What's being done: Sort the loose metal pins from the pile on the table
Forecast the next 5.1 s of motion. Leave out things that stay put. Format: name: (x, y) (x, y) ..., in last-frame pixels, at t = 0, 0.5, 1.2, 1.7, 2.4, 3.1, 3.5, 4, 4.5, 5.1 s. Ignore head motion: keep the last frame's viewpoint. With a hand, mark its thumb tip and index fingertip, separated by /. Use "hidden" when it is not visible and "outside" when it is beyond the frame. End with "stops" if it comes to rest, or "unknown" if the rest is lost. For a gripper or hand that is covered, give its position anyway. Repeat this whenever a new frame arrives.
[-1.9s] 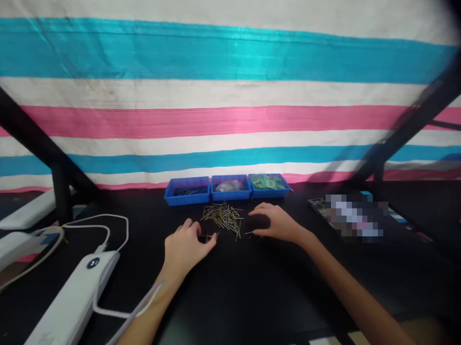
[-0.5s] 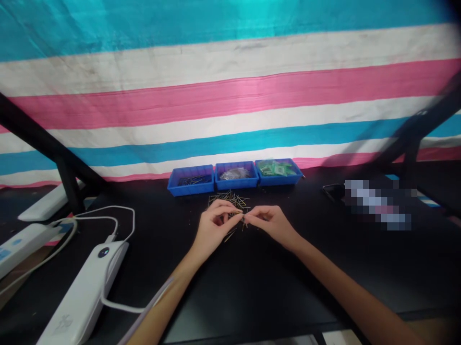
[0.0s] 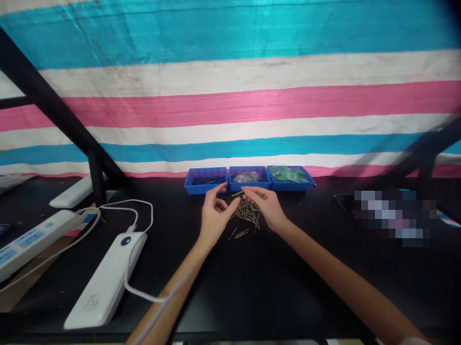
thin metal pin: hidden hidden (251, 221) (253, 216) (255, 220) (252, 214) (233, 197) hidden hidden hidden
left hand: (236, 200)/(228, 186) (222, 197)/(225, 202) (235, 230)/(251, 225) (256, 220)/(254, 217) (257, 219)/(255, 219) (252, 216)/(251, 215) (243, 217)/(249, 214) (252, 227)/(249, 228) (256, 235)/(246, 230) (247, 227)/(247, 225)
right hand: (246, 192)/(242, 190) (235, 226)/(231, 218) (255, 218)/(255, 220) (255, 214)/(253, 215) (253, 224)/(254, 230) (255, 212)/(252, 211) (235, 200)/(233, 198) (252, 216)/(248, 205) (260, 218)/(257, 217) (258, 221)/(253, 217)

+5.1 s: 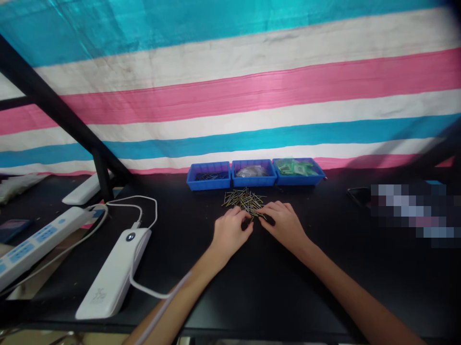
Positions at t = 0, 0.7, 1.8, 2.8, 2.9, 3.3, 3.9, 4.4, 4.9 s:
thin metal pin: hidden (252, 219) (255, 213) (256, 209) (258, 209) (253, 202) hidden hidden hidden
left hand: (250, 223)/(250, 221) (249, 222)/(251, 222) (256, 214)/(256, 214) (253, 211)/(253, 211) (257, 215)/(257, 214) (246, 207)/(247, 204) (243, 210)/(243, 217) (251, 218)/(249, 226) (257, 215)/(257, 214)
right hand: (261, 217)/(256, 213) (266, 214)/(258, 210) (258, 219)/(252, 201) (262, 210)/(258, 209) (262, 210)/(258, 209) (258, 206)/(255, 206) (252, 208)/(248, 206) (264, 218)/(257, 215) (263, 219)/(260, 207)

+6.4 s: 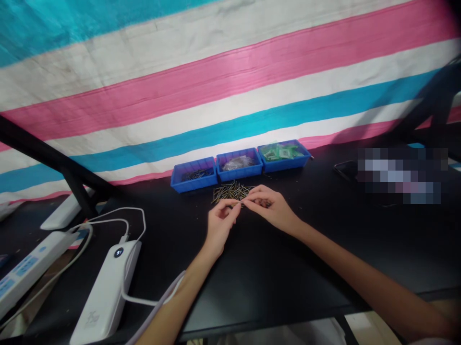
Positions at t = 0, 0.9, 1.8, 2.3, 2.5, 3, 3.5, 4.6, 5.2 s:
thin metal pin: (241, 201) (240, 207) (240, 201) (241, 203) (245, 193) hidden hidden hidden hidden
left hand: (241, 206)/(240, 205) (249, 214)/(249, 212) (239, 206)/(238, 205) (241, 208)/(242, 204) (237, 206)/(230, 192) (226, 209)/(228, 204) (234, 212)/(238, 210) (243, 216)/(242, 212) (243, 215)/(241, 212)
right hand: (247, 203)/(244, 203) (244, 207)/(236, 206) (247, 207)/(243, 203) (249, 203)/(246, 205) (250, 193)/(246, 193) (209, 181)/(204, 169) (350, 183)/(340, 172) (264, 205)/(261, 192) (265, 209)/(262, 202)

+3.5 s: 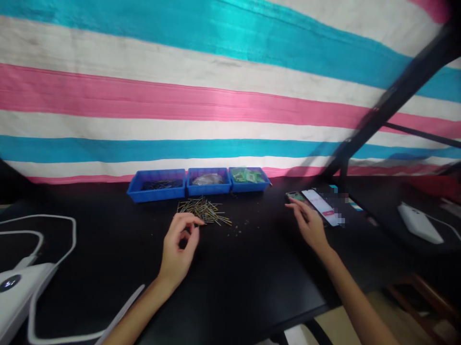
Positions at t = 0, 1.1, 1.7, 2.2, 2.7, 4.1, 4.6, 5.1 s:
left hand: (198, 228)/(203, 226) (207, 233)/(206, 229) (207, 232)/(205, 229) (209, 234)/(208, 231) (207, 234)/(206, 230) (210, 237)/(211, 231) (211, 237)/(211, 231) (215, 234)/(218, 232)
right hand: (295, 209)/(289, 199) (228, 223)/(227, 210) (229, 227)/(227, 221) (316, 203)/(312, 192) (308, 203)/(304, 192) (221, 222)/(218, 220) (228, 214)/(220, 209) (222, 218)/(213, 220)

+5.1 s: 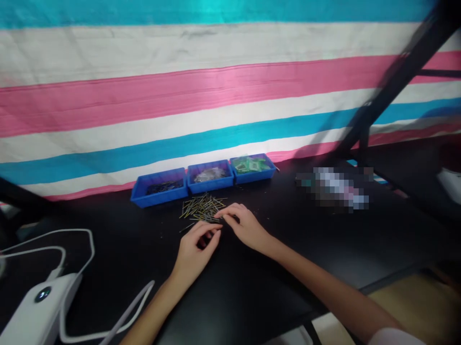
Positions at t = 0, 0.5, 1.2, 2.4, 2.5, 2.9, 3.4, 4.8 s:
thin metal pin: (218, 227) (212, 226) (211, 222) (211, 220) (214, 220) (212, 213) hidden hidden
left hand: (219, 233)/(223, 230) (215, 232)/(216, 231) (210, 228)/(211, 224) (209, 226)/(208, 224) (213, 229)/(213, 226) (201, 222)/(203, 219) (195, 231)/(199, 264) (196, 222)/(202, 222)
right hand: (225, 215)/(216, 218) (214, 223)/(212, 223) (217, 225)/(215, 225) (219, 222)/(215, 223) (219, 222)/(216, 222) (217, 215)/(215, 215) (173, 196)/(170, 185) (229, 219)/(224, 216)

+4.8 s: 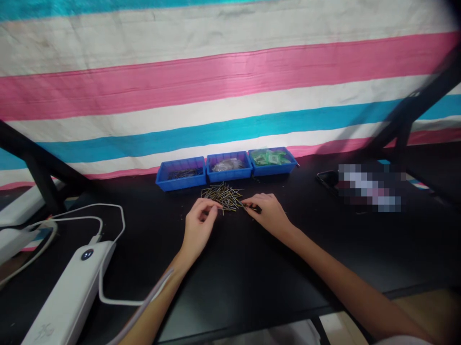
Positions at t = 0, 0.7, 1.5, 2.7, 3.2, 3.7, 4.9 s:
thin metal pin: (219, 207) (238, 215) (234, 214) (232, 221) (235, 212) (212, 196) hidden
left hand: (217, 207)/(222, 208) (238, 220)/(239, 213) (237, 219)/(237, 217) (243, 229)/(239, 231) (232, 216)/(232, 213) (201, 211)/(208, 215) (208, 211)/(205, 207)
right hand: (247, 208)/(242, 205) (240, 210)/(244, 218) (236, 219)/(231, 227) (234, 220)/(233, 223) (240, 211)/(239, 213) (214, 196)/(212, 195) (255, 205)/(247, 208)

